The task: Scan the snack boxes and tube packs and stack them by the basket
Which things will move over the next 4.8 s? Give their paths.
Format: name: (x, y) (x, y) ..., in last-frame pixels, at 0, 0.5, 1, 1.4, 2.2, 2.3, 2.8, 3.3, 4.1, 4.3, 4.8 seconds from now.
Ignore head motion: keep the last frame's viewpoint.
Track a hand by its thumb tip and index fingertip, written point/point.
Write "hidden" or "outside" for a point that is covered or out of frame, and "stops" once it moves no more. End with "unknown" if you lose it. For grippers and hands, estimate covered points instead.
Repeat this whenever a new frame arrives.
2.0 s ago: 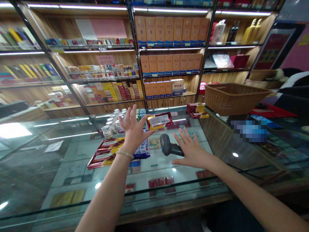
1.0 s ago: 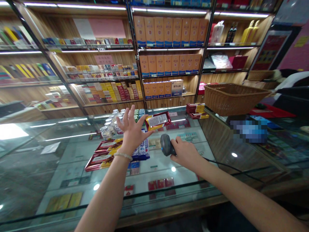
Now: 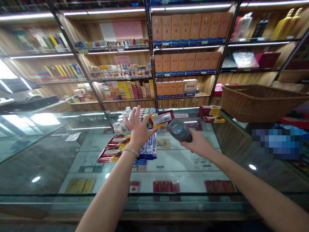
dark gray barcode scanner: (182, 131) (184, 132) (183, 133) (183, 133) (178, 142) (177, 144) (176, 144) (181, 147) stops
red and yellow snack box: (162, 119) (162, 120) (162, 119) (162, 120) (162, 119) (162, 119) (163, 119) (163, 120) (178, 127) (178, 127) (181, 127)
right hand: (180, 142)/(178, 134) (182, 143)/(179, 135) (182, 145)/(180, 136) (183, 144)/(182, 133) (181, 149)/(180, 141) (181, 151)/(180, 142) (181, 153)/(179, 142) (173, 160)/(175, 136) (187, 136)/(187, 119) (188, 135)/(188, 118) (185, 137)/(187, 119)

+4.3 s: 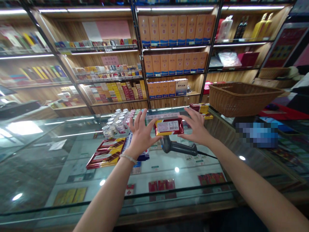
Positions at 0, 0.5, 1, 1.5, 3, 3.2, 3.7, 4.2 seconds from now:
red and yellow snack box: (169, 127) (171, 126) (169, 131) (168, 132) (169, 125) (169, 125) (169, 123) (176, 123)
left hand: (161, 136)/(157, 120) (165, 137)/(162, 118) (167, 138)/(166, 123) (166, 137)/(165, 121) (161, 136)/(158, 117) (161, 135)/(157, 118) (160, 133)/(156, 117) (167, 132)/(163, 119)
right hand: (178, 134)/(178, 118) (176, 136)/(176, 118) (173, 141)/(170, 124) (176, 131)/(175, 116) (180, 130)/(179, 118) (179, 130)/(179, 118) (181, 128)/(180, 114) (187, 127)/(185, 114)

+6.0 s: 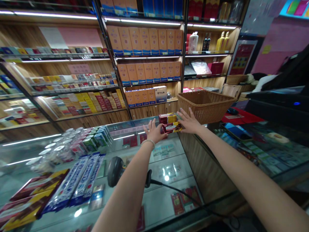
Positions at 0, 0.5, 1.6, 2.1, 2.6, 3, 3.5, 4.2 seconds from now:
left hand: (168, 134)/(162, 125) (167, 133)/(162, 126) (166, 131)/(163, 126) (167, 132)/(163, 126) (168, 133)/(161, 121) (169, 133)/(161, 118) (168, 136)/(164, 119) (146, 133)/(142, 119)
right hand: (181, 131)/(178, 122) (179, 130)/(176, 123) (178, 127)/(177, 126) (179, 128)/(177, 125) (178, 129)/(175, 121) (176, 130)/(174, 120) (176, 131)/(174, 121) (161, 130)/(161, 119)

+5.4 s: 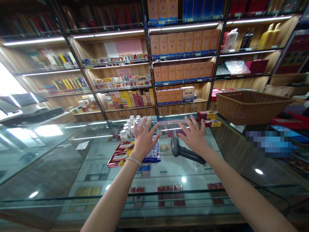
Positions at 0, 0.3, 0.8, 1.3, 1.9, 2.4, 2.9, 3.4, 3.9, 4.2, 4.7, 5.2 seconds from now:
red and yellow snack box: (119, 160) (119, 160) (119, 160) (119, 160) (119, 160) (119, 160) (119, 160) (124, 163) (125, 162) (125, 157) (139, 140) (159, 130)
left hand: (159, 134)/(158, 125) (157, 136)/(156, 127) (156, 136)/(155, 127) (135, 138)/(135, 129) (115, 151)/(114, 142) (117, 161)/(117, 149) (119, 168)/(118, 154) (117, 171)/(117, 158) (117, 173)/(116, 158) (117, 168)/(113, 153) (135, 146)/(126, 135) (154, 137)/(149, 125)
right hand: (180, 133)/(179, 124) (181, 134)/(180, 127) (174, 138)/(174, 130) (162, 141)/(163, 132) (136, 155)/(138, 142) (130, 163)/(135, 149) (129, 168)/(135, 153) (128, 168)/(135, 155) (130, 170)/(136, 154) (132, 164)/(136, 148) (148, 144)/(150, 132) (168, 134)/(170, 124)

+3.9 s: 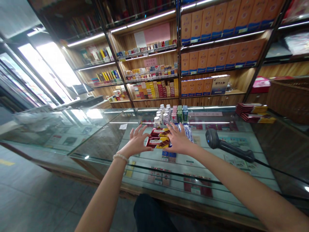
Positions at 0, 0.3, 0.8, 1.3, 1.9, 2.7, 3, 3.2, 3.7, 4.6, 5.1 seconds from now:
red and yellow snack box: (158, 142) (159, 138) (177, 124) (200, 116) (214, 112) (216, 114) (214, 113) (218, 115) (228, 123) (217, 117) (220, 114)
left hand: (152, 150)/(150, 138) (152, 146)/(149, 133) (169, 129)/(162, 119) (187, 123)/(183, 110) (200, 119)/(196, 108) (202, 122)/(206, 108) (201, 121)/(203, 108) (206, 123)/(207, 109) (213, 130)/(220, 115) (214, 130)/(208, 110) (203, 125)/(202, 105)
right hand: (164, 150)/(168, 137) (166, 144)/(169, 131) (182, 129)/(185, 118) (203, 122)/(206, 112) (216, 119)/(221, 108) (217, 122)/(219, 109) (224, 118)/(225, 103) (224, 117)/(223, 104) (209, 127)/(210, 110) (215, 126)/(219, 112) (221, 122)/(225, 110)

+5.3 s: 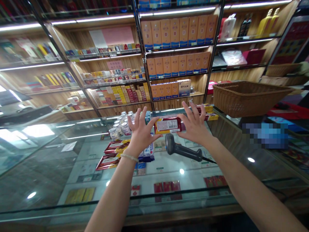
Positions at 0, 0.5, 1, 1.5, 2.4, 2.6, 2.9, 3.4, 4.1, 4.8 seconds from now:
dark gray barcode scanner: (177, 148) (177, 148) (177, 148) (174, 145) (178, 127) (178, 130) (178, 132) (179, 132) (178, 132) (172, 142)
red and yellow snack box: (168, 125) (163, 123) (161, 124) (160, 124) (155, 122) stops
left hand: (161, 135)/(158, 119) (157, 133)/(154, 120) (155, 132)/(151, 121) (154, 132)/(151, 121) (151, 132)/(146, 120) stops
right hand: (176, 130)/(178, 118) (174, 132)/(174, 113) (170, 159)/(176, 136) (179, 153)/(179, 146) (178, 136)/(180, 136) (177, 141)/(179, 140) (176, 143)/(177, 140) (177, 142)/(178, 140) (180, 140)/(181, 133) (177, 149)/(175, 141)

